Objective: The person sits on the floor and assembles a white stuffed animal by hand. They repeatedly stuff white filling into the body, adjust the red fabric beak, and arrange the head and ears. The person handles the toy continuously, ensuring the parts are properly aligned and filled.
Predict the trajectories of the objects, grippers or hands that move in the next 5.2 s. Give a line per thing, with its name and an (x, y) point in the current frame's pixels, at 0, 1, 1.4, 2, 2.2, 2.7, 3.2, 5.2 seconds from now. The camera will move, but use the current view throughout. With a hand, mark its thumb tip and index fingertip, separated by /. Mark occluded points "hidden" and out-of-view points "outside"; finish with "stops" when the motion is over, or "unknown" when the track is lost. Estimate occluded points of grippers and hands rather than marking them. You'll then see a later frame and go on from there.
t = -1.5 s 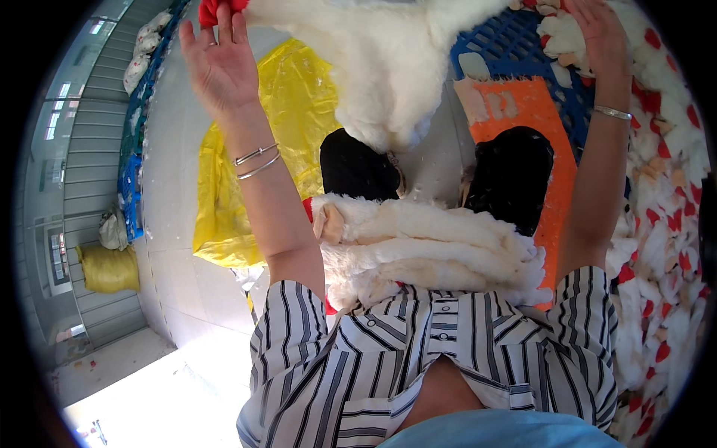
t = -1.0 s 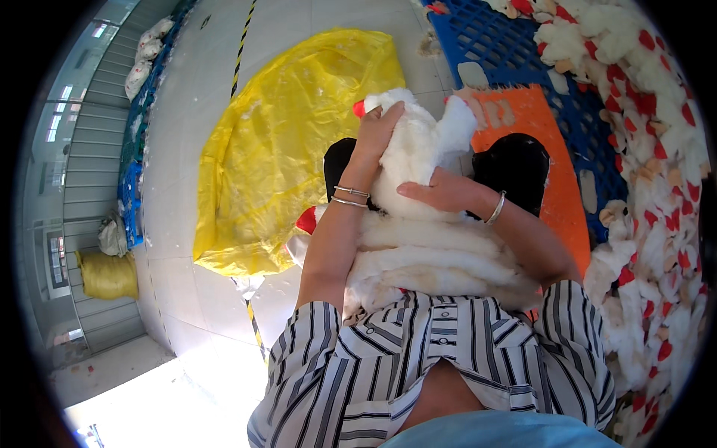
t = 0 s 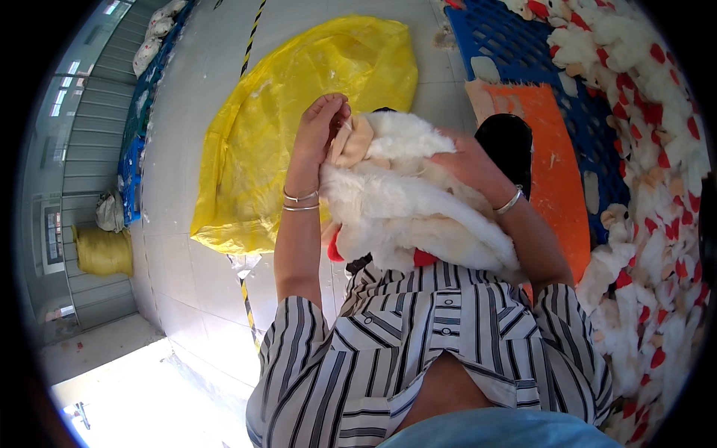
white plush lamb skin with red paws: (409, 157) (387, 163) (410, 184) (410, 240) (409, 233) (407, 211) (414, 242) (424, 184)
left hand: (339, 99)/(348, 100) (401, 93)/(405, 64) (407, 113)/(416, 71) (272, 96)/(288, 95) (272, 103)/(274, 98) (348, 126)/(336, 109) (420, 169)/(414, 132) (388, 113)/(399, 119)
right hand: (429, 159)/(421, 145) (480, 118)/(449, 115) (499, 75)/(471, 61) (540, 64)/(529, 82) (542, 65)/(540, 82) (487, 72)/(500, 87) (454, 83)/(463, 81) (395, 166)/(419, 158)

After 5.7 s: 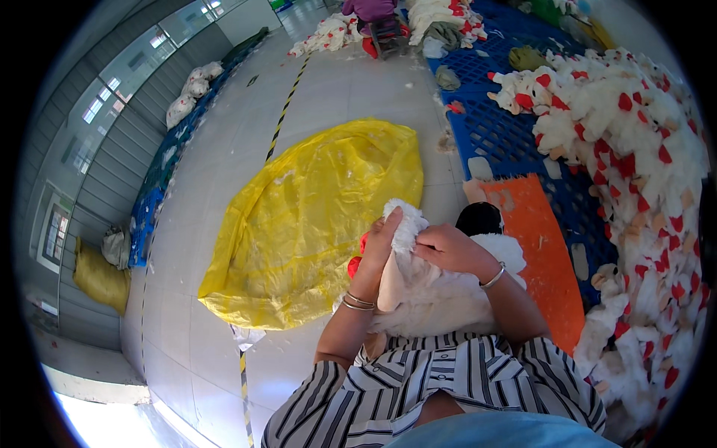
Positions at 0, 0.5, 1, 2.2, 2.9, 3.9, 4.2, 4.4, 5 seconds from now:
white plush lamb skin with red paws: (431, 255) (435, 255) (425, 249) (425, 246) (424, 244) (434, 247) (433, 250) (431, 249) (419, 245)
left hand: (397, 209)/(411, 217) (396, 210)/(410, 215) (372, 202)/(387, 202) (390, 268)/(381, 247) (364, 241)/(360, 226) (401, 229)/(400, 221) (405, 228)/(408, 219) (391, 219)/(393, 214) (356, 187)/(355, 187)
right hand: (415, 252)/(429, 249) (419, 252)/(437, 253) (446, 231)/(451, 243) (436, 263)/(435, 248) (420, 252)/(425, 232) (417, 220)/(418, 213) (422, 222)/(420, 215) (431, 200)/(430, 191) (434, 159)/(427, 151)

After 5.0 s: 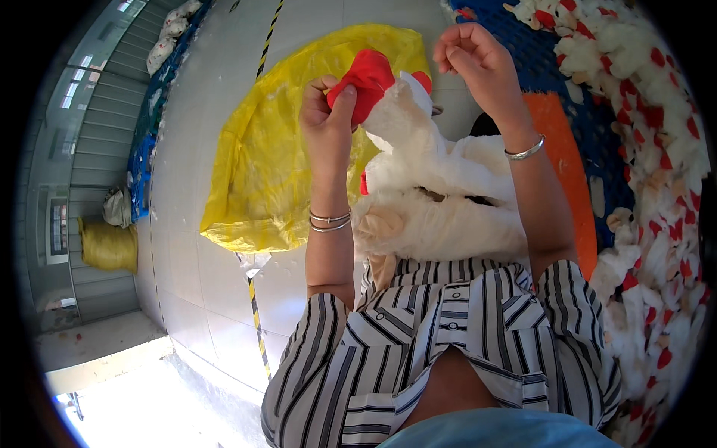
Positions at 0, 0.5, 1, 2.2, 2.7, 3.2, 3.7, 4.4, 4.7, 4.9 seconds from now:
white plush lamb skin with red paws: (431, 157) (455, 152) (451, 141) (413, 127) hidden hidden hidden hidden hidden hidden
white plush lamb skin with red paws: (439, 230) (439, 230) (439, 230) (439, 230) (439, 230) (454, 232) (482, 130) (429, 136) (430, 153) (449, 155)
left hand: (347, 86)/(345, 87) (411, 146)/(397, 115) (351, 103)/(350, 91) (332, 45)/(354, 25) (322, 103)/(338, 100) (388, 103)/(402, 107) (395, 117)/(399, 108) (350, 89)/(371, 76) (328, 93)/(361, 74) (379, 59)/(410, 71)
right hand: (450, 51)/(439, 42) (486, 56)/(475, 51) (510, 53)/(497, 53) (411, 179)/(409, 152) unknown

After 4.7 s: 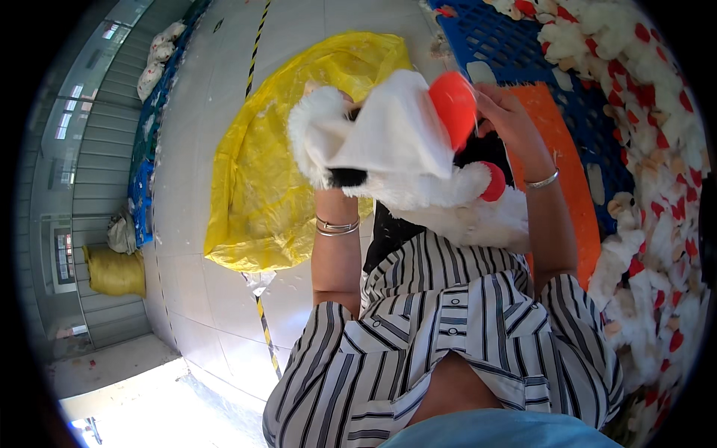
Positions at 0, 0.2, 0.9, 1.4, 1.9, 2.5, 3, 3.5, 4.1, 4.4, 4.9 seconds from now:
white plush lamb skin with red paws: (414, 168) (431, 169) (427, 160) (421, 180) (448, 187) (441, 183) (425, 175) (427, 176) (407, 162) (395, 147) (404, 129)
left hand: (305, 117)/(336, 94) (350, 78)/(385, 86) (294, 97)/(330, 92) (274, 125)/(288, 119) (407, 131)/(403, 124) (416, 132)/(419, 136) (380, 96)/(394, 102) (425, 190)/(402, 155) (265, 165)/(271, 162) (183, 160)/(199, 143) (328, 134)/(330, 133)
right hand: (467, 102)/(457, 109) (424, 124)/(410, 88) (436, 112)/(424, 104) (473, 110)/(466, 107) (463, 41)/(457, 29) (455, 77)/(458, 82) (435, 124)/(449, 133) (428, 158)/(430, 147) (495, 91)/(496, 87) (584, 49)/(580, 42) (437, 85)/(444, 85)

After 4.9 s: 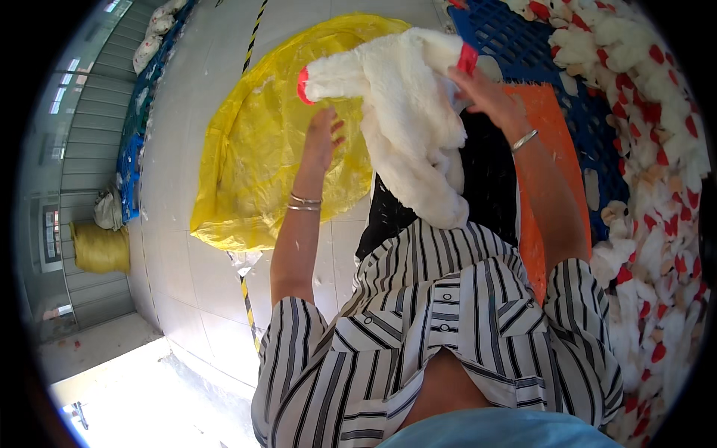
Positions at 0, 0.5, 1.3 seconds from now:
white plush lamb skin with red paws: (409, 112) (395, 141) (399, 158)
left hand: (329, 109)/(332, 109) (348, 129)/(367, 125) (327, 206)/(333, 201)
right hand: (450, 70)/(456, 72) (404, 162)/(406, 160) (447, 177)/(451, 194)

